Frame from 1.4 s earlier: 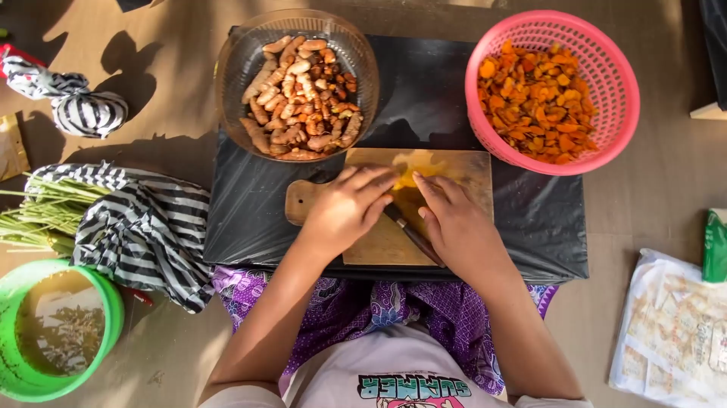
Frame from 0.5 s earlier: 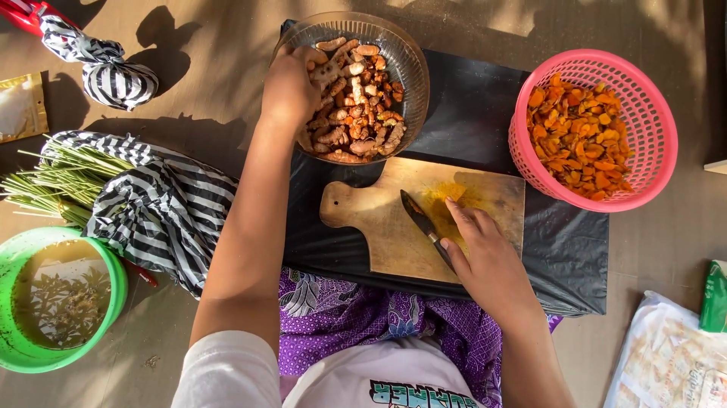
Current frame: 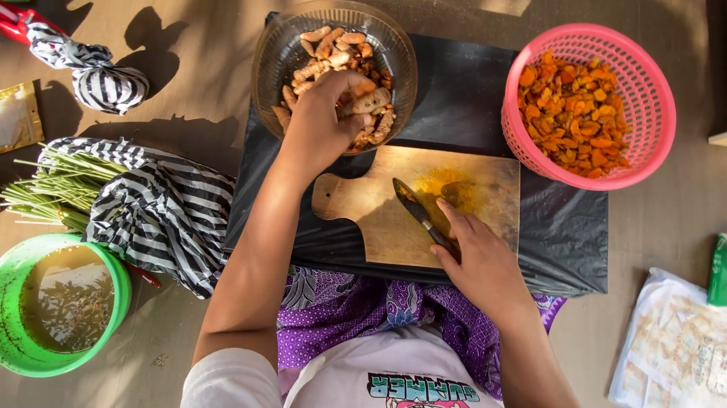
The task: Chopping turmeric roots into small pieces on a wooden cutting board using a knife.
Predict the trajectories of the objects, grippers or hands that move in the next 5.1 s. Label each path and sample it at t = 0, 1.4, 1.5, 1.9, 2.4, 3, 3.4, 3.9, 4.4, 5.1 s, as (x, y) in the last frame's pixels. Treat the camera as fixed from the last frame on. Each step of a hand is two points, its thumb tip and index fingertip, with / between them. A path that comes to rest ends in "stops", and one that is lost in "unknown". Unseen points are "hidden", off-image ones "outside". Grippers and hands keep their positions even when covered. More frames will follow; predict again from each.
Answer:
small knife with dark handle: (427, 222) (482, 214) (475, 216) (472, 219) (466, 218) (456, 197) (466, 200) (464, 218) (467, 210) (457, 185)
turmeric root piece: (368, 102) (447, 198) (444, 202) (446, 205) (448, 204) (441, 201) (440, 196) (442, 193) stops
left hand: (364, 116)/(366, 82) (450, 211)/(448, 190) (445, 217)/(442, 191) (440, 224)/(456, 196) (437, 223)/(454, 198) (436, 222)/(447, 198) (435, 212)/(445, 189) (434, 212)/(446, 186) (438, 209)/(451, 187) (435, 217)/(449, 191)
right hand: (435, 248)/(441, 201) (496, 242)/(492, 214) (489, 244)/(485, 215) (485, 250)/(479, 217) (477, 268)/(472, 221) (462, 245)/(461, 201) (473, 249)/(473, 206) (475, 274)/(469, 226) (476, 262)/(475, 215) (460, 230)/(464, 188)

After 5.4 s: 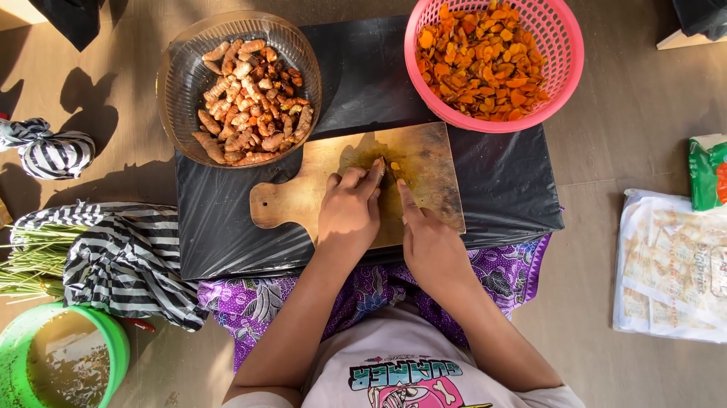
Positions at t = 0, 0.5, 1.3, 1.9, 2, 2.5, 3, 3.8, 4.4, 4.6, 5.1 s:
small knife with dark handle: (396, 179) (395, 181) (387, 173) (395, 183) (393, 177) (400, 187) (392, 181) (384, 171) (391, 187) stops
right hand: (412, 225)/(401, 185) (412, 233)/(399, 189) (400, 222)/(392, 179) (413, 232)/(399, 189) (410, 225)/(396, 182) (417, 231)/(403, 190) (409, 228)/(394, 184) (398, 214)/(388, 175) (406, 236)/(392, 191) (396, 237)/(386, 190) (401, 233)/(390, 189)

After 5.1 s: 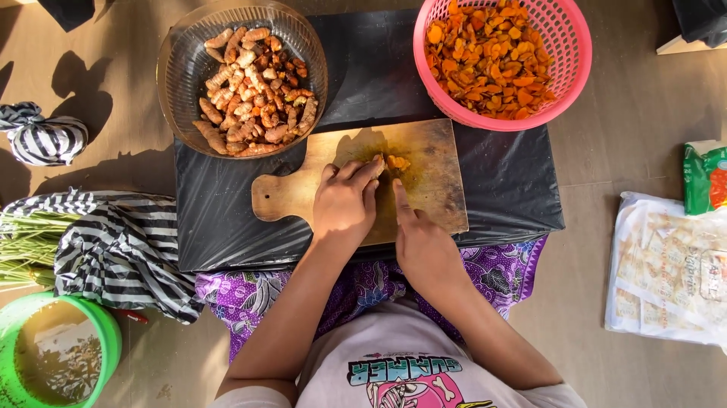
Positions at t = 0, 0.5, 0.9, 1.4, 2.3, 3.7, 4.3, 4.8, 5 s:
small knife with dark handle: (393, 179) (402, 182) (387, 165) (392, 177) (403, 185) (398, 186) (390, 175) (382, 165) (389, 186)
right hand: (405, 229)/(396, 184) (416, 233)/(403, 187) (403, 208)/(391, 169) (406, 228)/(396, 182) (419, 228)/(406, 186) (413, 234)/(401, 191) (403, 225)/(392, 180) (393, 208)/(386, 170) (402, 234)/(393, 192)

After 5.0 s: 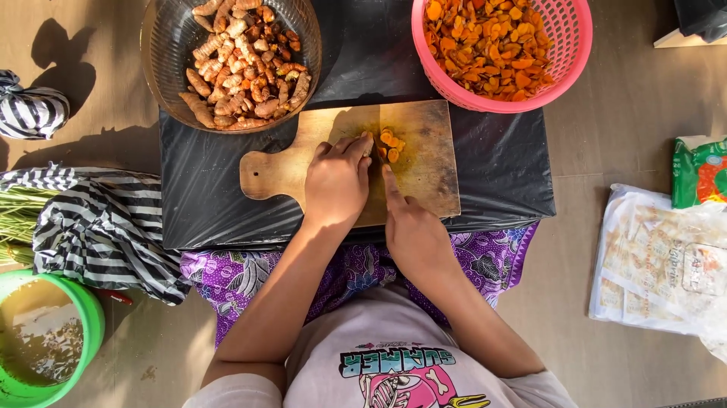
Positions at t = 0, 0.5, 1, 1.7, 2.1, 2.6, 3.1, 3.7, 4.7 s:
small knife with dark handle: (384, 165) (389, 164) (380, 140) (393, 162) (385, 154) (389, 162) (393, 165) (383, 149) (382, 149)
right hand: (396, 215)/(387, 172) (402, 215)/(390, 168) (392, 187)/(384, 147) (409, 213)/(396, 168) (401, 205)/(388, 161) (404, 211)/(392, 170) (409, 213)/(396, 170) (398, 194)/(387, 154) (392, 200)/(384, 155)

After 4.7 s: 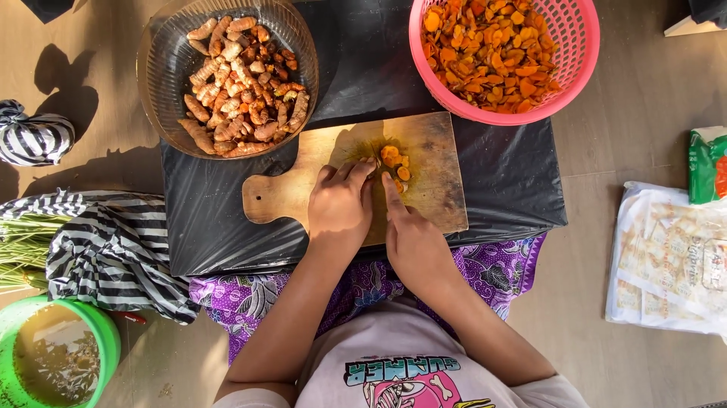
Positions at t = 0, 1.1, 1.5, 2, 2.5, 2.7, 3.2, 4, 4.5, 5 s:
small knife with dark handle: (383, 172) (397, 192) (391, 179) (396, 191) (397, 188) (392, 183) (386, 180) (384, 189) (373, 185) (391, 178)
left hand: (370, 182)/(372, 166) (362, 175)/(373, 166) (360, 173)/(372, 167) (363, 172)/(370, 169) (360, 172)/(368, 167) (360, 171)/(369, 168) (364, 173)/(370, 170) (363, 193)/(365, 169) (367, 191)/(365, 167) (361, 192)/(366, 168)
right hand: (396, 223)/(386, 178) (416, 240)/(399, 195) (414, 223)/(393, 184) (423, 235)/(403, 195) (422, 232)/(401, 192) (416, 224)/(396, 185) (406, 222)/(390, 187) (405, 235)/(389, 193) (394, 232)/(377, 190) (410, 222)/(394, 182)

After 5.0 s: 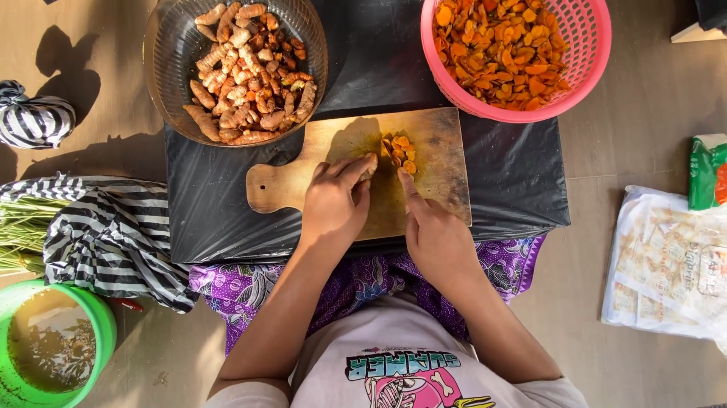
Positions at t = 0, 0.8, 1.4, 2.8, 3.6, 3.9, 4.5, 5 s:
small knife with dark handle: (399, 169) (399, 176) (396, 180) (401, 171) (383, 161) (386, 165) (383, 160) (401, 172)
left hand: (366, 182)/(373, 158) (371, 180)/(378, 158) (369, 175)/(373, 155) (372, 173)/(376, 156) (376, 170)/(374, 158) (374, 170)/(376, 153) (372, 168)/(372, 152) (364, 173)/(375, 154)
right hand: (415, 214)/(401, 173) (417, 225)/(401, 181) (413, 227)/(398, 182) (417, 219)/(404, 174) (398, 208)/(386, 165) (398, 215)/(389, 170) (394, 206)/(385, 164) (417, 217)/(407, 174)

